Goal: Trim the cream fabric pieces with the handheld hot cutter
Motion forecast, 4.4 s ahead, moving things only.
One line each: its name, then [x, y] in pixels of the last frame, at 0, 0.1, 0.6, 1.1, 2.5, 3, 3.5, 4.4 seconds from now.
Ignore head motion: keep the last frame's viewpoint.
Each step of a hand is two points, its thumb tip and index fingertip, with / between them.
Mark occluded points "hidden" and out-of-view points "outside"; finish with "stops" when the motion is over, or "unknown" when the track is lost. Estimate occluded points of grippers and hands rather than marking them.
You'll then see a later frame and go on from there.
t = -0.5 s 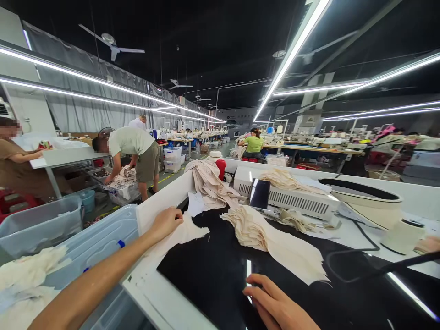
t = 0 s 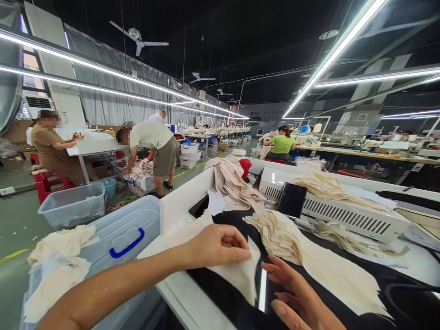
cream fabric piece: [234, 271] [250, 294] outside outside outside outside outside outside
left hand: [255, 256]/[245, 252] [277, 280]/[259, 268] [287, 309]/[268, 304] [290, 306]/[280, 314] unknown

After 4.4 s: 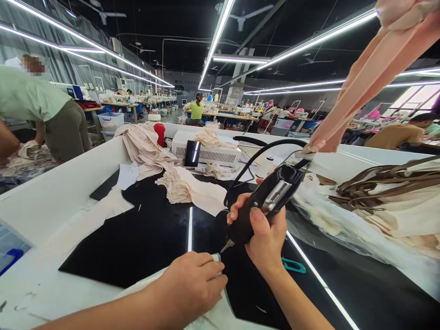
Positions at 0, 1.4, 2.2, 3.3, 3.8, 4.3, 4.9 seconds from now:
cream fabric piece: [196, 280] [200, 280] [200, 279] [198, 280] [199, 281] [197, 281] [196, 265]
black handheld hot cutter: [267, 202] [265, 205] [265, 207] [264, 207] [259, 208] [256, 207] [290, 221]
left hand: [221, 288]/[220, 284] [223, 283]/[222, 281] [218, 285]/[219, 280] [221, 285]/[218, 275] [220, 286]/[216, 279] [219, 285]/[215, 280] [200, 252]/[204, 246]
right hand: [247, 202]/[253, 194] [254, 206]/[252, 193] [251, 209]/[251, 198] [248, 210]/[252, 195] [241, 208]/[248, 194] [237, 208]/[241, 201] [271, 222]/[272, 208]

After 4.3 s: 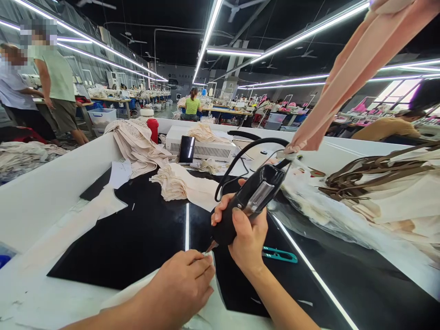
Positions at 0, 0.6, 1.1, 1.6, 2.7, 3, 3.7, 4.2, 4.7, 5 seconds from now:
cream fabric piece: [193, 277] [192, 261] [169, 242] [170, 241] [169, 241] [169, 242] [169, 242] [176, 237] stops
black handheld hot cutter: [250, 202] [285, 216] [283, 219] [284, 219] [275, 218] [278, 217] [283, 225] [291, 225] [276, 214] [262, 210]
left hand: [215, 279]/[211, 274] [196, 248]/[200, 242] [213, 290]/[215, 276] [216, 289]/[215, 275] [214, 286]/[213, 274] [214, 286]/[214, 275] [214, 286]/[214, 275] [206, 279]/[207, 275] stops
right hand: [231, 204]/[236, 196] [265, 217]/[266, 203] [263, 223]/[262, 209] [262, 222]/[260, 209] [253, 218]/[258, 202] [256, 218]/[260, 202] [259, 225]/[261, 209] [265, 228]/[271, 203] [255, 216]/[261, 196] [240, 213]/[249, 193]

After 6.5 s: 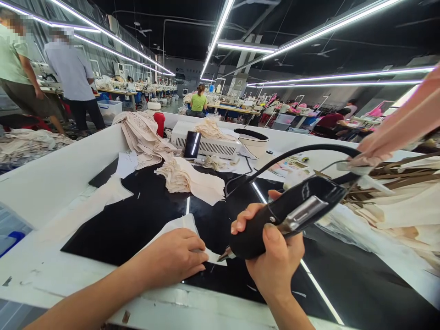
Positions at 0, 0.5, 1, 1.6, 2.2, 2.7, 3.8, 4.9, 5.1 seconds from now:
cream fabric piece: [179, 226] [180, 225] [191, 243] [175, 257] [170, 258] [168, 261] [169, 262] [169, 263] [167, 260]
black handheld hot cutter: [287, 216] [286, 218] [278, 200] [260, 195] [247, 191] [240, 191] [245, 193] [244, 210] [235, 209]
left hand: [203, 267]/[206, 262] [204, 261]/[208, 258] [183, 247]/[187, 252] [194, 251]/[207, 233] [192, 262]/[199, 235] [194, 260]/[195, 237] [194, 262]/[195, 242] [189, 259]/[196, 242] [184, 251]/[193, 239]
right hand: [260, 216]/[268, 194] [259, 217]/[270, 196] [255, 200]/[258, 200] [241, 195]/[246, 193] [226, 192]/[233, 190] [218, 194]/[226, 191] [227, 195]/[232, 195] [222, 210]/[227, 205] [213, 210]/[224, 204]

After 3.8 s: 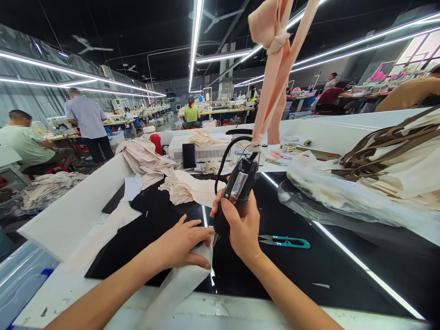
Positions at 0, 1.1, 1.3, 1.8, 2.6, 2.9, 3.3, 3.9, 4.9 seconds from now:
cream fabric piece: [186, 277] [186, 278] [184, 275] [183, 274] [185, 279] [185, 280] [184, 280] [198, 261] [197, 262]
black handheld hot cutter: [236, 192] [237, 208] [229, 209] [226, 206] [239, 203] [239, 204] [235, 204] [247, 200] [256, 206]
left hand: [210, 273]/[208, 252] [206, 270]/[209, 251] [199, 264]/[206, 249] [199, 265]/[206, 246] [208, 273]/[211, 252] [208, 273]/[211, 251] [207, 266]/[209, 247] [180, 258]/[198, 265] [187, 250]/[197, 247]
right hand: [220, 197]/[226, 196] [216, 212]/[223, 207] [208, 214]/[219, 206] [205, 216]/[215, 206] [222, 210]/[226, 204] [220, 211]/[224, 205] [218, 209]/[222, 205] [225, 206]/[229, 199] [233, 215]/[236, 198]

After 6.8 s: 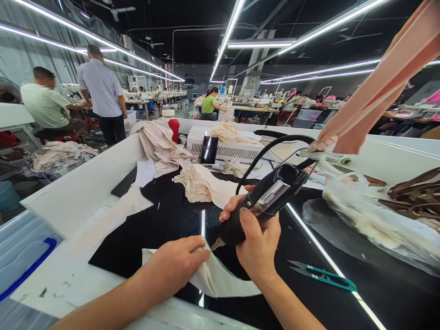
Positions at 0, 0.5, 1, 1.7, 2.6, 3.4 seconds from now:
cream fabric piece: [209, 272] [211, 273] [210, 274] [209, 275] [191, 256] [189, 253]
black handheld hot cutter: [263, 202] [284, 209] [275, 211] [279, 216] [337, 247] [301, 230]
left hand: [196, 256]/[208, 257] [204, 256]/[208, 262] [202, 263]/[205, 270] [201, 265]/[208, 270] [216, 288]/[226, 288] [214, 285]/[229, 286]
right hand: [238, 204]/[244, 194] [254, 209]/[260, 201] [247, 210]/[253, 199] [250, 216]/[256, 205] [291, 242]/[301, 224] [266, 229]/[274, 218]

